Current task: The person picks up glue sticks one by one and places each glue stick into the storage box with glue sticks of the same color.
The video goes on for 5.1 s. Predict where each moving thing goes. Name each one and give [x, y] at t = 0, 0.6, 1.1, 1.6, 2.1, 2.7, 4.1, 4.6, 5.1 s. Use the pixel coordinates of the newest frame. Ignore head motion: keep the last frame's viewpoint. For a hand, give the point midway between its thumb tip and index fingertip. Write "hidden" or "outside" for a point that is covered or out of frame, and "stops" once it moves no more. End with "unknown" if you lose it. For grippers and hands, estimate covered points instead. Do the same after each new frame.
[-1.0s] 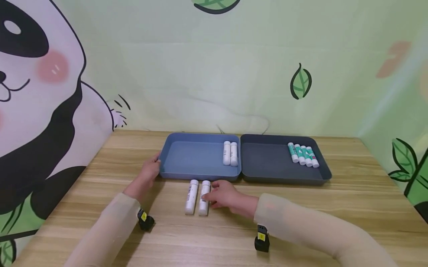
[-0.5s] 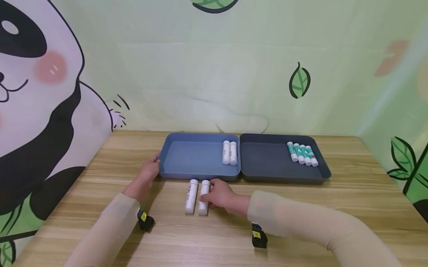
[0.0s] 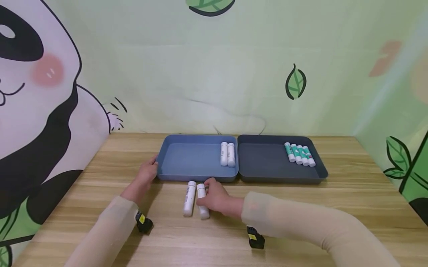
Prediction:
white glue stick: [203, 201] [203, 201] [204, 194] [210, 148] [217, 122] [214, 131] [217, 149] [217, 154] [217, 154]
right hand: [200, 188] [200, 187] [202, 181] [210, 140] [215, 119] [213, 126] [214, 143] [213, 150] [213, 148]

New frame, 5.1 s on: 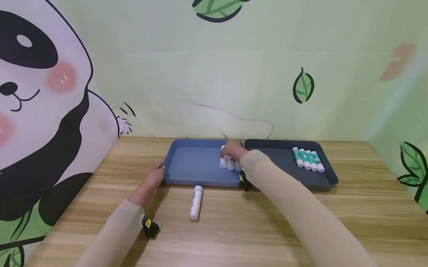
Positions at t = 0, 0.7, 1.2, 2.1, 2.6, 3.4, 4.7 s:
right hand: [220, 151] [229, 131] [224, 157] [209, 186] [203, 191] [198, 188] [195, 190]

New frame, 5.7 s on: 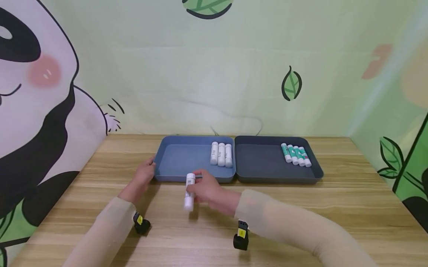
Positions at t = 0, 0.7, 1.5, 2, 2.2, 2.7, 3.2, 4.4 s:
white glue stick: [190, 192] [202, 148] [209, 118] [209, 134] [209, 141] [209, 148] [209, 151] [208, 153]
right hand: [189, 178] [201, 138] [207, 111] [206, 127] [205, 132] [205, 141] [204, 142] [204, 146]

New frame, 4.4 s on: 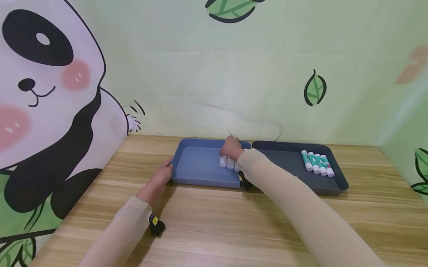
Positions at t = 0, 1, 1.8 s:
right hand: [220, 149] [263, 151] [294, 196]

